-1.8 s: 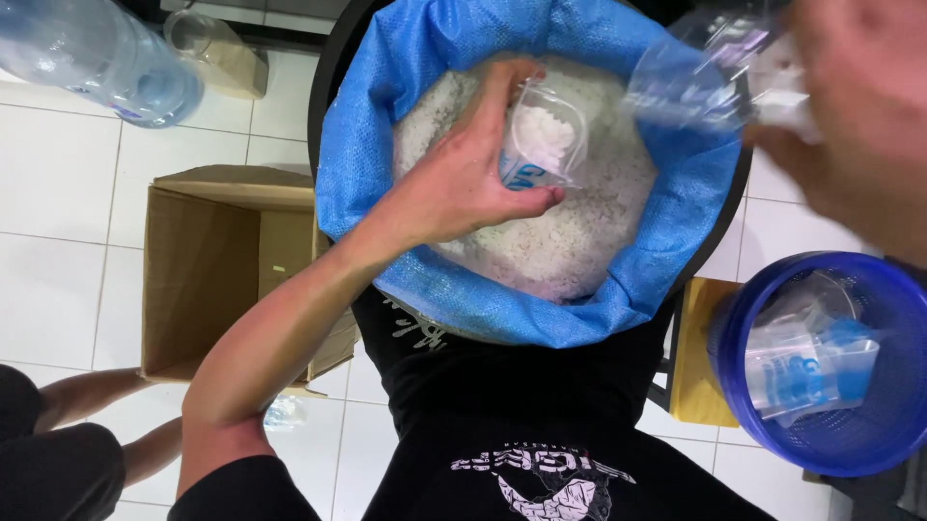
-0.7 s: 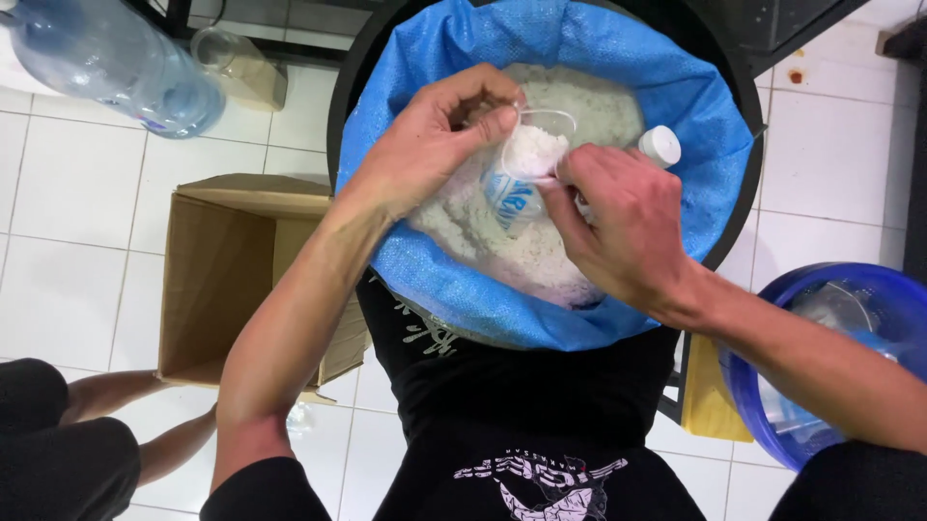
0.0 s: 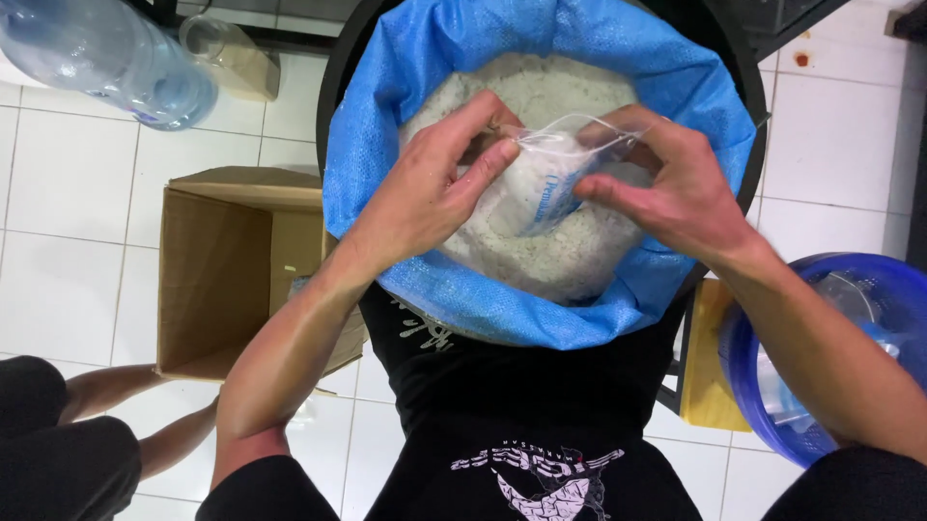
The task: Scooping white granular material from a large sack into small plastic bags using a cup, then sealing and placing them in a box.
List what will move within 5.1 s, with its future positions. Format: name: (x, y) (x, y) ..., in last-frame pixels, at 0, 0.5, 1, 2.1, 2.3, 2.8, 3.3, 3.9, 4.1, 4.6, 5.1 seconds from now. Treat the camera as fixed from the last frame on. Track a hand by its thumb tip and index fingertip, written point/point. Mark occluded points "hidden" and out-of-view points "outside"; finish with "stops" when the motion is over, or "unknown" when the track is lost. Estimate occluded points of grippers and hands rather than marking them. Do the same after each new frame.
clear zip bag with blue lettering: (545, 181) (594, 154) (559, 172) (545, 182) (543, 182) (546, 184) (548, 189) (543, 190) (541, 192) (542, 198) (543, 202)
left hand: (515, 152)/(512, 154) (568, 246)/(559, 148) (538, 218)/(545, 143) (533, 144)/(542, 138) (534, 151)/(540, 140) (537, 151)/(547, 157) (540, 159)/(542, 158) (535, 161)/(542, 151) (536, 159)/(542, 158) (542, 165)/(542, 167) (546, 172)/(548, 170)
right hand: (579, 187)/(580, 145) (659, 116)/(636, 107) (567, 182)/(591, 113) (582, 150)/(578, 135) (568, 159)/(577, 140) (572, 149)/(572, 144) (561, 153)/(563, 153) (572, 160)/(579, 149) (572, 156)/(577, 151) (544, 165)/(561, 161) (545, 162)/(559, 168)

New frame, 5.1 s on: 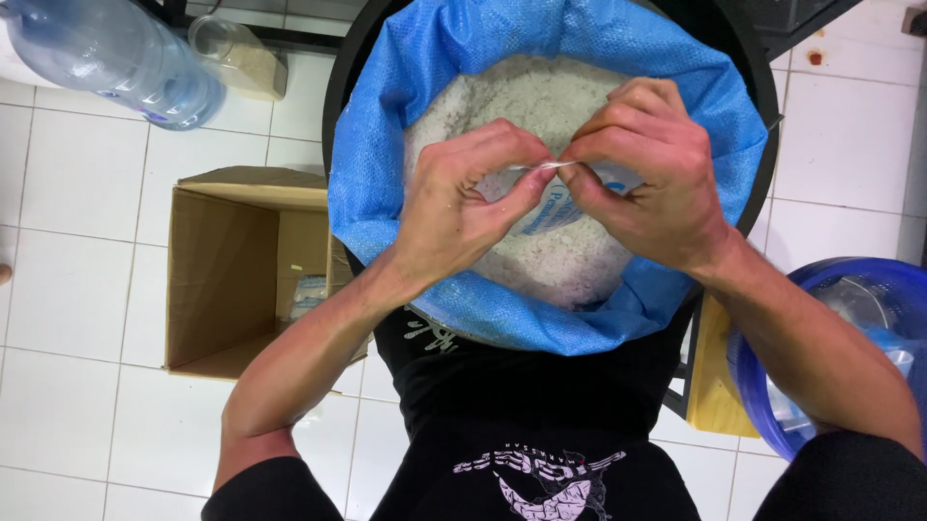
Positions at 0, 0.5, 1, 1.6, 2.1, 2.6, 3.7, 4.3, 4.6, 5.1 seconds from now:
clear zip bag with blue lettering: (552, 198) (565, 192) (569, 198) (579, 195) (592, 199) (596, 200) (580, 206) (568, 203) (559, 200) (558, 202)
left hand: (555, 168)/(558, 165) (559, 170)/(560, 163) (578, 171)/(581, 165) (571, 166)/(573, 163) (600, 186)/(600, 172) (606, 183)/(604, 174) (587, 187)/(583, 178) (571, 180)/(566, 164) (561, 172)/(555, 161) (557, 167)/(544, 162)
right hand: (555, 157)/(569, 163) (589, 166)/(604, 163) (584, 167)/(594, 168) (622, 179)/(629, 173) (614, 179)/(622, 180) (614, 176)/(618, 183) (588, 180)/(598, 183) (572, 166)/(585, 165) (566, 164)/(579, 162) (557, 156)/(570, 167)

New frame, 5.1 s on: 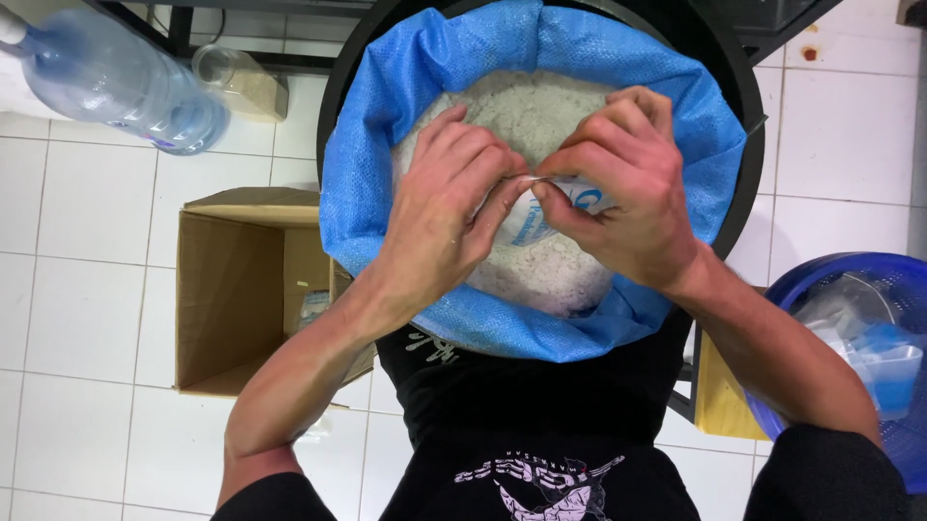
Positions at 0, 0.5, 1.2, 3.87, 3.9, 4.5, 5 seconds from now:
clear zip bag with blue lettering: (536, 213) (540, 207) (545, 202) (145, 338) (180, 329) (321, 294) (329, 298)
left hand: (530, 180)/(519, 175) (517, 176)/(510, 169) (500, 172)/(491, 169) (154, 339)/(157, 336) (165, 337)/(171, 336) (311, 285)/(316, 308) (331, 298)/(320, 305)
right hand: (533, 169)/(546, 178) (568, 169)/(582, 173) (616, 159)/(623, 165) unknown

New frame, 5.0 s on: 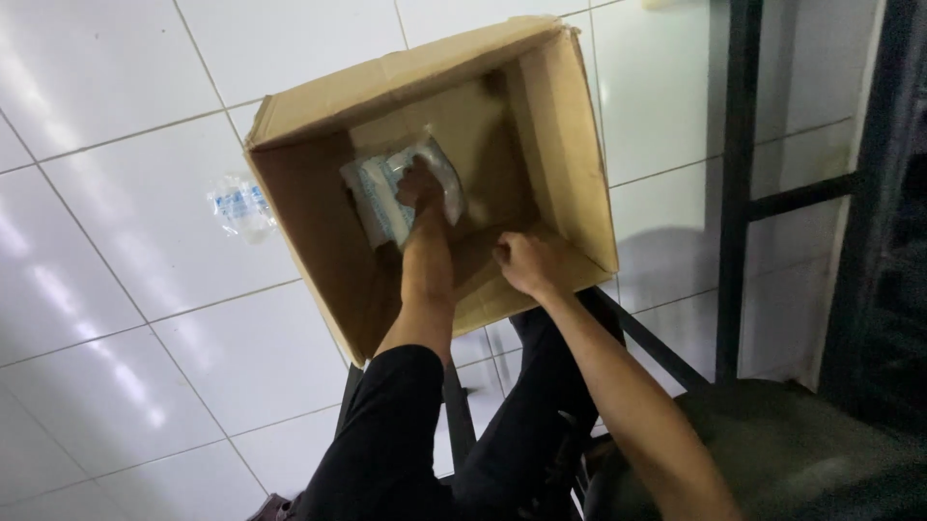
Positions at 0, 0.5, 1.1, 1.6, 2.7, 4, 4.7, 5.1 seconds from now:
left hand: (431, 176)/(415, 160) (434, 186)/(428, 189) (724, 273)/(687, 286) outside outside outside outside outside
right hand: (497, 253)/(496, 250) (507, 238)/(502, 221) (810, 357)/(803, 336) outside outside outside outside outside

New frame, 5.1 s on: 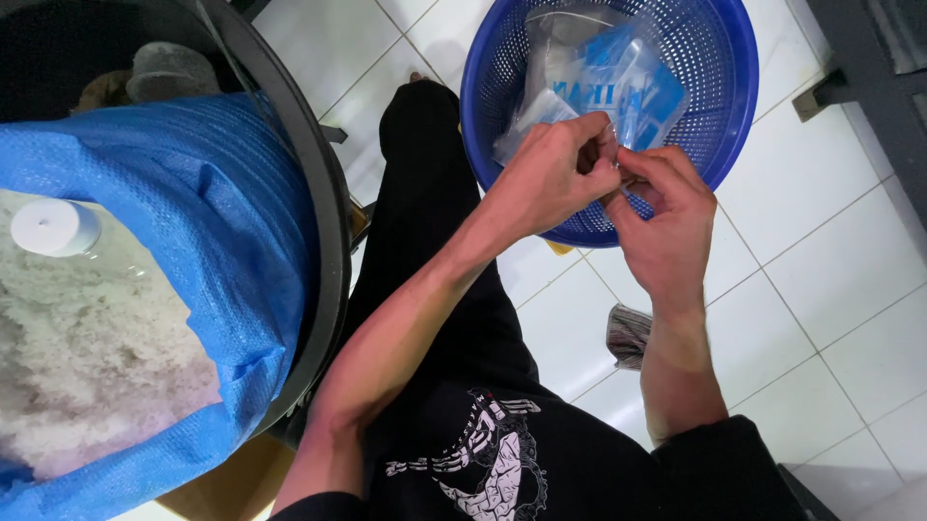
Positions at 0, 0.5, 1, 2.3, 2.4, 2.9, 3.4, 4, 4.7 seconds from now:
clear zip bag with blue lettering: (616, 104) (614, 107) (630, 132) outside outside outside outside outside outside
left hand: (612, 165)/(604, 166) (609, 178)/(609, 165) (586, 176)/(588, 144) outside outside outside outside outside outside
right hand: (601, 174)/(616, 152) (621, 173)/(611, 164) (660, 170)/(653, 169) outside outside outside outside outside outside

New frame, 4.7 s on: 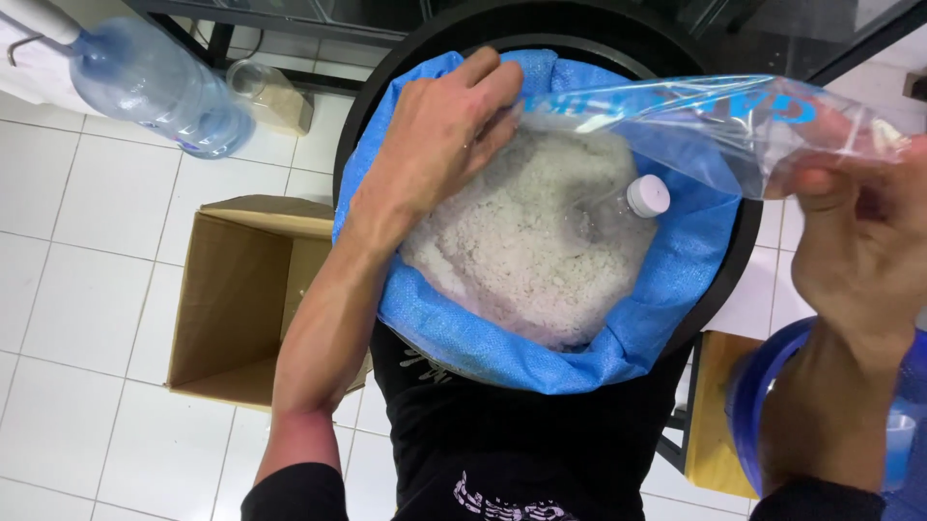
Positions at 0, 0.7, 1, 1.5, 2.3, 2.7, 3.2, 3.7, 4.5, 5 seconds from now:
clear cut-bottle scoop with white cap: (617, 211) (605, 218) (600, 221) (593, 225) (499, 237) (482, 263) (593, 244) (623, 192) (628, 163) (548, 232)
clear zip bag with blue lettering: (702, 122) (565, 210) (571, 181) (552, 157) (477, 113) (489, 117) (524, 157) (525, 192) (535, 182) (516, 151)
left hand: (494, 118)/(495, 113) (587, 276)/(631, 147) (596, 267)/(630, 109) (561, 235)/(591, 86) (508, 189)/(471, 85) (524, 192)/(495, 85) (538, 211)/(547, 101) (536, 242)/(558, 133) (547, 226)/(565, 129) (534, 196)/(535, 110)
right hand: (805, 168)/(812, 129) (599, 236)/(583, 244) (582, 230)/(601, 226) (613, 248)/(618, 190) (542, 228)/(520, 218) (508, 284)/(485, 245) (635, 278)/(626, 219) (668, 239)/(668, 178) (674, 202)/(665, 93) unknown

